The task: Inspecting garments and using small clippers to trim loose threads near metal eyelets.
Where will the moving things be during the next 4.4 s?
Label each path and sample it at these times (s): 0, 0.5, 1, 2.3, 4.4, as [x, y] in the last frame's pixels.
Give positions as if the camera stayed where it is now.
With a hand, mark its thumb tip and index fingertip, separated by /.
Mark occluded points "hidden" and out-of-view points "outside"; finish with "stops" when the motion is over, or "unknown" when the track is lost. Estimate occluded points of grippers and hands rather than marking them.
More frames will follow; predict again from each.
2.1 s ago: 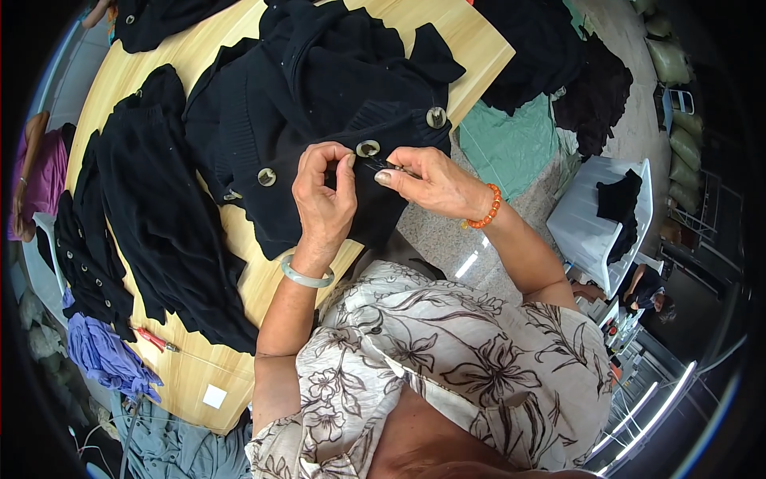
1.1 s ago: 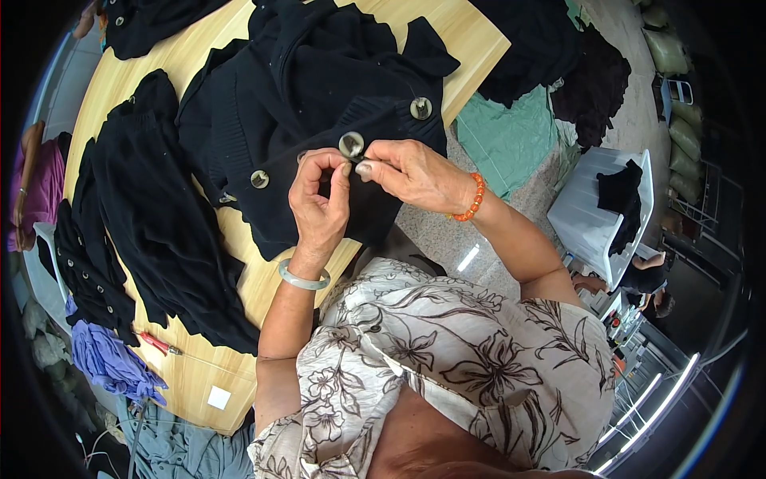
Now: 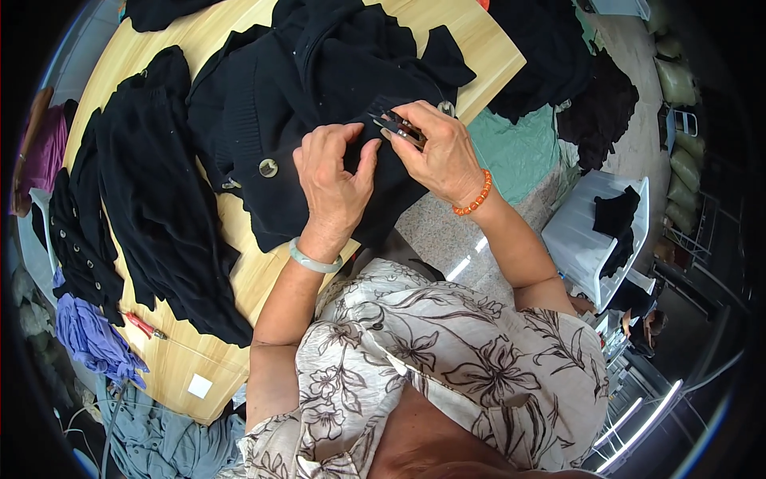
black buttoned cardigan: [326, 110] [324, 112] [352, 103] [374, 97] [345, 109]
small black thread clippers: [399, 127] [406, 131] [449, 174] [437, 127] [483, 122]
left hand: [372, 144]/[361, 130] [365, 160]/[362, 161] [378, 137]/[366, 141] [444, 145]/[449, 143] [403, 171]/[406, 151]
right hand: [392, 133]/[395, 116] [396, 135]/[402, 121] [426, 179]/[438, 164] [438, 135]/[451, 131] [464, 126]/[462, 116]

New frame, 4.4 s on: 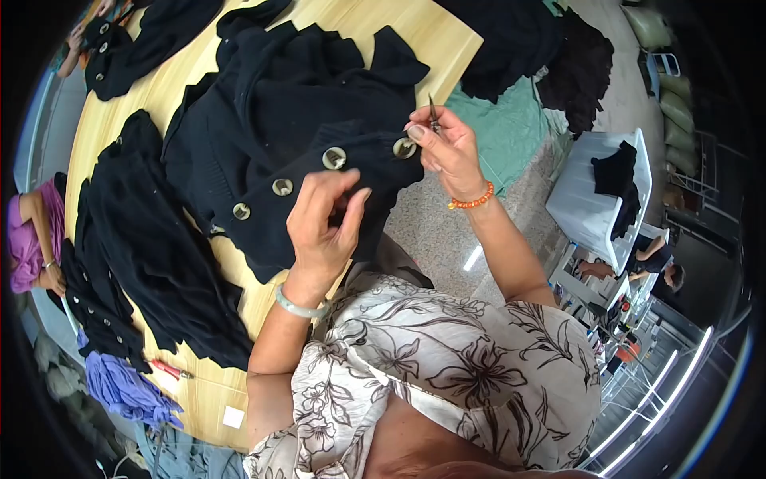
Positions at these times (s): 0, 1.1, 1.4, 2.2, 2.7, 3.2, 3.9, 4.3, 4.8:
black buttoned cardigan: [293, 141] [325, 116] [321, 137] [367, 119] [335, 120] [333, 113] [326, 113] [329, 120] [296, 143]
small black thread clippers: [433, 117] [404, 116] [384, 93] [418, 119] [405, 112] [372, 168] [365, 150] [392, 129] [395, 124]
left hand: [359, 189]/[354, 170] [369, 144]/[379, 130] [350, 135]/[356, 122] [370, 136]/[371, 130] [351, 147]/[351, 142] [351, 142]/[351, 139] [353, 144]/[351, 140] [373, 171]/[372, 170] [342, 226]/[342, 218]
right hand: [413, 127]/[411, 117] [389, 110]/[392, 109] [367, 100]/[370, 100] [407, 111]/[406, 110] [392, 121]/[391, 109] [371, 180]/[367, 184] [360, 156]/[364, 170] [386, 134]/[384, 142] [382, 133]/[392, 117]

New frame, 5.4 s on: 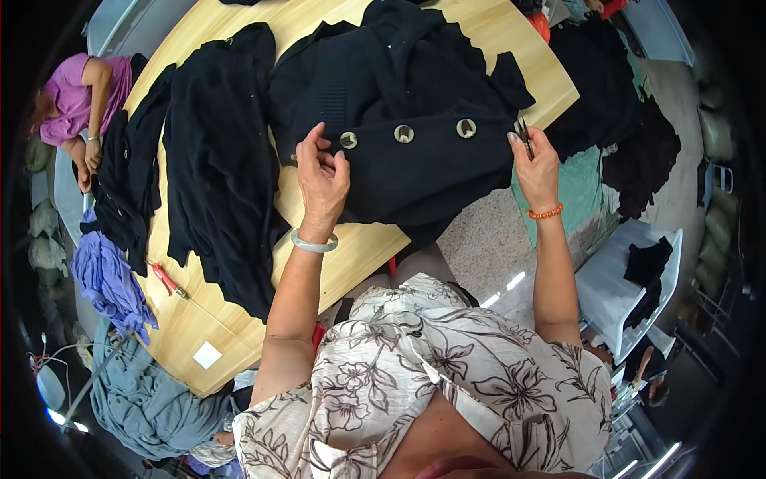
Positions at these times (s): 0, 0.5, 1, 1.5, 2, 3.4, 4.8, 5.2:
black buttoned cardigan: [401, 113] [394, 114] [390, 115] [383, 115] [387, 117] [377, 111] [391, 111] [390, 115]
small black thread clippers: [524, 135] [527, 137] [393, 166] [384, 157] [365, 151] [366, 139] [356, 163] [351, 166]
left hand: [341, 155]/[325, 126] [343, 147]/[345, 131] [337, 157]/[337, 153] [339, 144]/[344, 129] [339, 150]/[339, 144] [352, 152]/[347, 134] [338, 154]/[338, 154] [338, 161]/[338, 160]
right hand: [511, 135]/[516, 133] [516, 137]/[523, 130] [395, 175]/[402, 156] [387, 168]/[396, 152] [374, 162]/[385, 152] [361, 149]/[368, 129] [354, 169]/[365, 180] [349, 172]/[363, 181]

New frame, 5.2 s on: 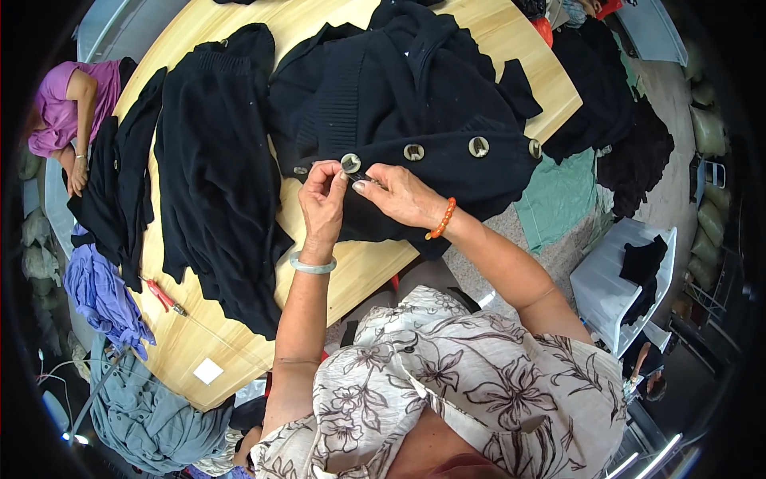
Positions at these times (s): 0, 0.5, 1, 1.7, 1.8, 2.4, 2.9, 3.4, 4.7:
small black thread clippers: [360, 178] [360, 171] [378, 142] [371, 147] [371, 146] [374, 145] [372, 147] [375, 145] [482, 103]
left hand: [345, 173]/[345, 172] [351, 171]/[351, 170] [334, 184]/[316, 178] [344, 167]/[330, 167] [346, 166]/[332, 168] [347, 178]/[337, 178] [328, 172]/[326, 167] [327, 179]/[319, 177] [375, 133]/[364, 114]
right hand: [359, 185]/[372, 194] [362, 173]/[369, 180] [376, 151]/[377, 163] [368, 156]/[370, 138] [367, 154]/[369, 137] [368, 150]/[371, 138] [368, 153]/[371, 141] [371, 149]/[371, 140] [473, 107]/[475, 101]

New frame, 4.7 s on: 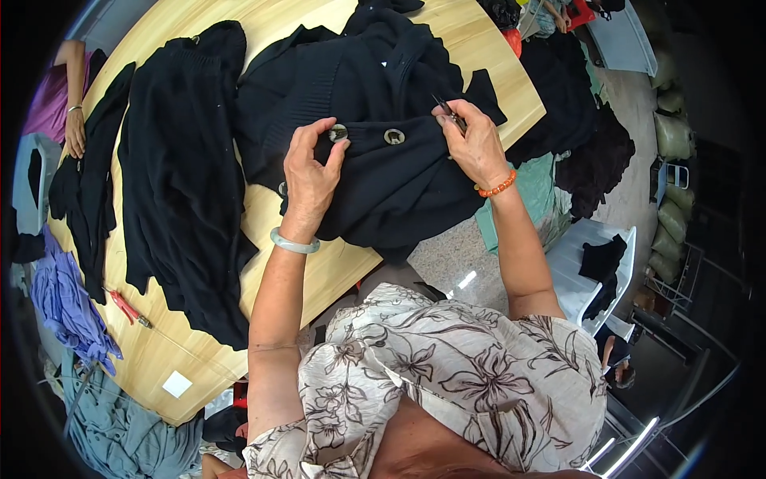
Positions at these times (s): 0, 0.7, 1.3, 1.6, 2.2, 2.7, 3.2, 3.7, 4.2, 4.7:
small black thread clippers: [450, 114] [444, 113] [440, 110] [446, 110] [338, 146] [363, 129] [359, 130] [362, 129] stops
left hand: [343, 141]/[333, 121] [337, 143]/[337, 129] [326, 145]/[320, 139] [322, 143]/[319, 136] [306, 151]/[304, 152] [316, 139]/[311, 131] [316, 158]/[315, 159] [313, 148]/[287, 121] [309, 146]/[303, 129] [312, 147]/[311, 143]
right hand: [442, 117]/[443, 112] [440, 114]/[439, 108] [433, 112]/[435, 107] [436, 112]/[440, 102] [354, 159]/[359, 138] [368, 138]/[373, 121] stops

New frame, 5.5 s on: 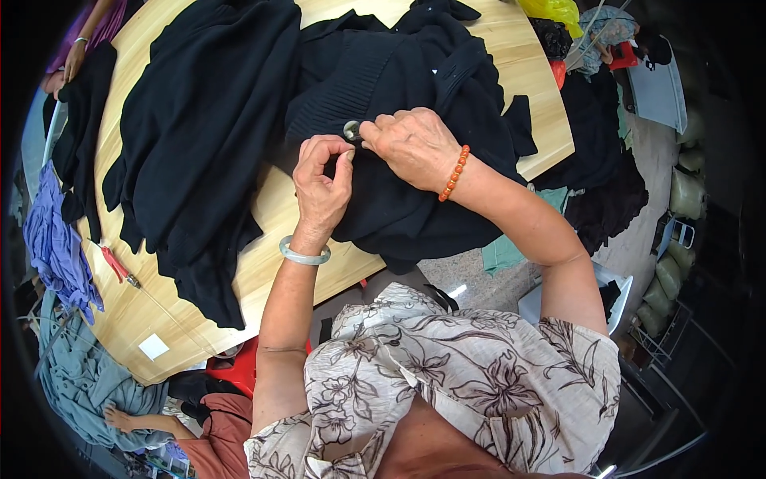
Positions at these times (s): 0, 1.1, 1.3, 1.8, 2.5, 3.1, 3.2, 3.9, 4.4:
black buttoned cardigan: [407, 134] [404, 137] [402, 139] [406, 146] [413, 164] [411, 171] [409, 173] [412, 166] [410, 162]
small black thread clippers: [360, 139] [394, 120] [392, 123] [395, 139] [407, 166] [407, 173] [405, 176] [398, 182] [361, 222]
left hand: [347, 154]/[347, 151] [348, 158]/[346, 151] [343, 160]/[344, 151] [338, 153]/[346, 151] [341, 184]/[335, 161] [340, 194]/[358, 176] [340, 196]/[355, 180] [342, 209]/[345, 203] [334, 202]/[340, 195]
right hand: [371, 144]/[382, 135] [373, 145]/[369, 128] [371, 148]/[366, 134] [372, 170]/[366, 143] [378, 195]/[370, 167] [375, 199]/[370, 174] [375, 199]/[370, 176] [369, 210]/[365, 181] [360, 234]/[363, 243]

